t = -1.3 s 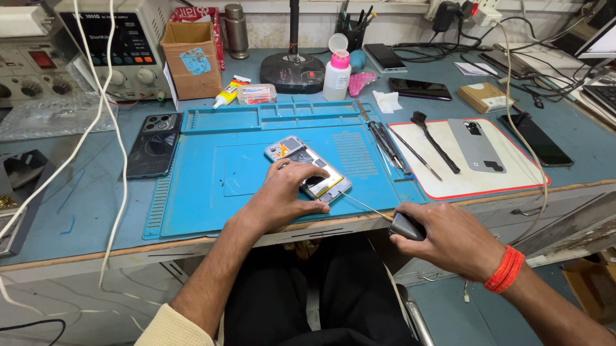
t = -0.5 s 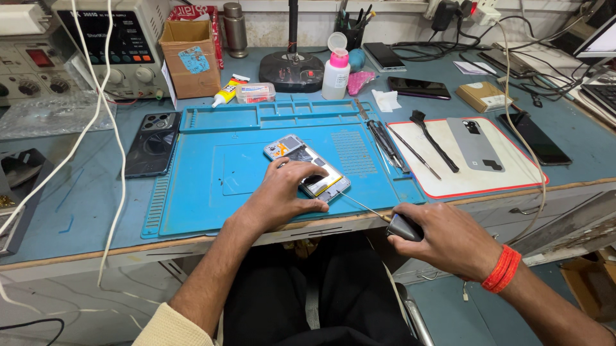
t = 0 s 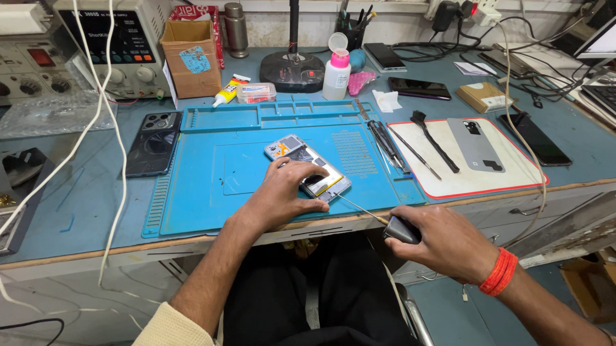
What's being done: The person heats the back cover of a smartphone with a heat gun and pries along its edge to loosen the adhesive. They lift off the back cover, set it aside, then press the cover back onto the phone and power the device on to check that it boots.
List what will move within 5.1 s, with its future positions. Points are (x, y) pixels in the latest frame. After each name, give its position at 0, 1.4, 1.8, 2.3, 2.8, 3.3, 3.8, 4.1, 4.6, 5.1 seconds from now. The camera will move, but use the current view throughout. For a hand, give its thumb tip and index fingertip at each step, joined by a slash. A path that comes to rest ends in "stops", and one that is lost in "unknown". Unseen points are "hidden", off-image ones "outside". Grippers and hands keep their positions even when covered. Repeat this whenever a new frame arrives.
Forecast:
dark electric glue remover tool with thin metal rod: (402, 230) (397, 233) (397, 234) (396, 236) (396, 233) (390, 236) (384, 238) (382, 240) (375, 241) (380, 247)
left hand: (328, 213)/(325, 177) (328, 213)/(325, 176) (328, 212)/(325, 176) (328, 213)/(325, 176) (327, 213)/(329, 184) (314, 204)/(317, 200) (307, 200)/(308, 199) (306, 204)/(307, 203) (304, 199)/(305, 199) (281, 178)/(282, 176)
right hand: (385, 243)/(395, 221) (379, 247)/(382, 220) (379, 248)/(384, 224) (378, 251)/(382, 224) (382, 247)/(383, 222) (374, 251)/(375, 223) (369, 253)/(368, 220) (366, 258)/(369, 225) (365, 257)/(370, 219) (370, 263)/(373, 230)

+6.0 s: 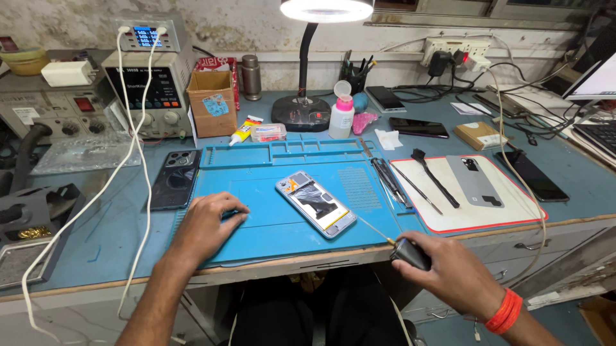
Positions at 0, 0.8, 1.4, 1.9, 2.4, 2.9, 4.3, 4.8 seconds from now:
dark electric glue remover tool with thin metal rod: (411, 254) (425, 250) (425, 234) (426, 231) (419, 245) (403, 242) (398, 252) (397, 255)
left hand: (243, 217)/(244, 212) (339, 238)/(335, 206) (339, 240)/(335, 207) (342, 240)/(336, 206) (328, 222)/(334, 206) (330, 226)/(336, 219) (309, 240)/(307, 238) (311, 233)/(310, 232)
right hand: (393, 264)/(401, 243) (407, 260)/(414, 241) (415, 253)/(422, 230) (423, 249)/(426, 228) (411, 265)/(413, 240) (394, 261)/(392, 232) (388, 272)/(379, 239) (389, 275)/(379, 241)

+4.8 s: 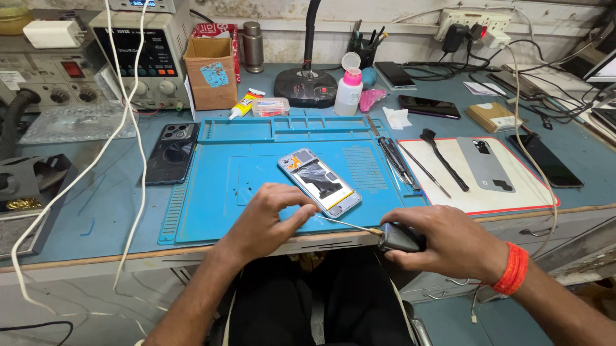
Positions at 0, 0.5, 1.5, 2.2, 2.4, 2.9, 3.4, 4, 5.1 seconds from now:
dark electric glue remover tool with thin metal rod: (401, 237) (399, 241) (398, 237) (395, 236) (395, 236) (396, 239) (395, 240) (396, 241) (385, 252)
left hand: (313, 213)/(313, 212) (308, 226)/(306, 224) (287, 205)/(286, 206) (302, 214)/(303, 212) (302, 213)/(303, 213) (301, 215)/(302, 218) (302, 216)/(304, 218) (302, 218)/(305, 217) (264, 204)/(267, 209)
right hand: (392, 257)/(383, 223) (391, 261)/(379, 224) (389, 257)/(381, 219) (383, 256)/(374, 219) (383, 257)/(374, 220) (385, 259)/(375, 221) (385, 259)/(374, 221) (385, 259)/(373, 223) (377, 260)/(362, 247)

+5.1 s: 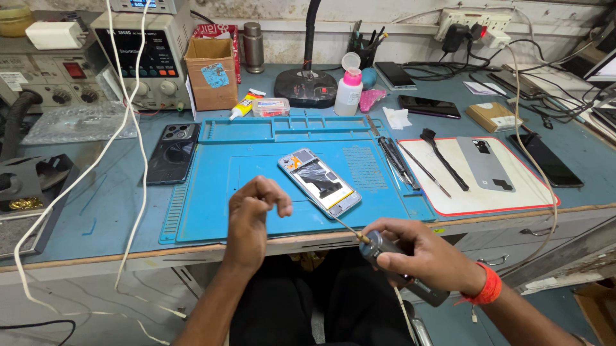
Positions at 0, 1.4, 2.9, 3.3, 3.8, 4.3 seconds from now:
dark electric glue remover tool with thin metal rod: (385, 252) (379, 192) (336, 185) (333, 189) (353, 196) (379, 206)
left hand: (264, 204)/(267, 209) (261, 180)/(254, 183) (278, 186)/(275, 172) (275, 184)/(274, 171) (273, 183)/(273, 171) (269, 183)/(269, 172)
right hand: (377, 260)/(362, 246) (361, 197)/(382, 193) (322, 193)/(333, 181) (318, 202)/(335, 191) (340, 211)/(346, 185) (364, 221)/(366, 193)

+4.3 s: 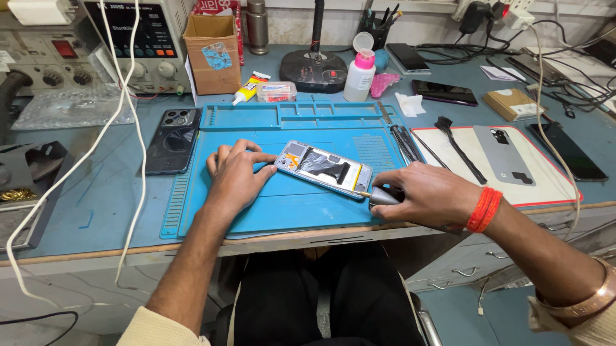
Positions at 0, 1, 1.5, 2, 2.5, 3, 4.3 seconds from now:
dark electric glue remover tool with thin metal rod: (389, 198) (431, 214) (441, 197) (433, 192) (433, 192) (511, 170) (408, 164)
opened smartphone with exposed battery: (323, 169) (320, 169) (321, 169) (324, 170) (320, 158) (300, 150) (313, 147)
grey smartphone back cover: (503, 155) (503, 155) (503, 155) (503, 155) (503, 155) (496, 160) (361, 160)
left hand: (274, 172)/(273, 160) (271, 171)/(271, 161) (243, 163)/(247, 155) (333, 203)/(351, 144) (339, 181)/(336, 134) (328, 162)/(328, 128) (344, 150)/(320, 112)
right hand: (373, 214)/(375, 184) (415, 234)/(415, 202) (423, 206)/(428, 192) (426, 177)/(416, 182) (435, 177)/(421, 181) (481, 177)/(520, 162) (387, 181)/(388, 152)

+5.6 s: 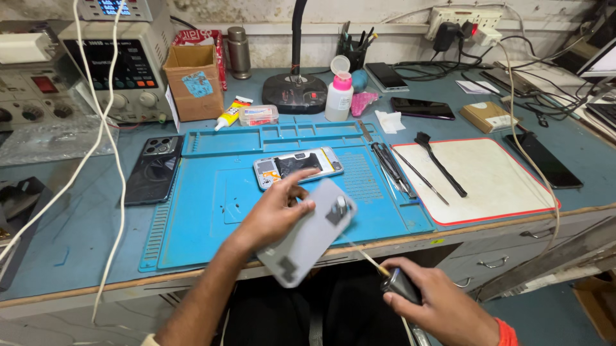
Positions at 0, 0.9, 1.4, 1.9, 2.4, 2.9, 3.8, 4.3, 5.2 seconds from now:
dark electric glue remover tool with thin metal rod: (402, 287) (424, 294) (423, 295) (423, 295) (421, 299) (415, 301) (407, 290) (407, 298) (417, 297)
left hand: (316, 206)/(320, 171) (315, 215)/(325, 204) (317, 215)/(322, 200) (316, 215)/(323, 200) (315, 216)/(323, 200) (318, 215)/(323, 200) (346, 251)/(354, 240) (322, 274)/(318, 274) (316, 295)/(300, 296)
right hand: (388, 298)/(382, 265) (404, 300)/(406, 263) (402, 303)/(404, 264) (401, 303)/(403, 265) (401, 307)/(402, 265) (394, 310)/(394, 268) (391, 306)/(384, 264) (396, 321)/(378, 281) (416, 326)/(385, 287)

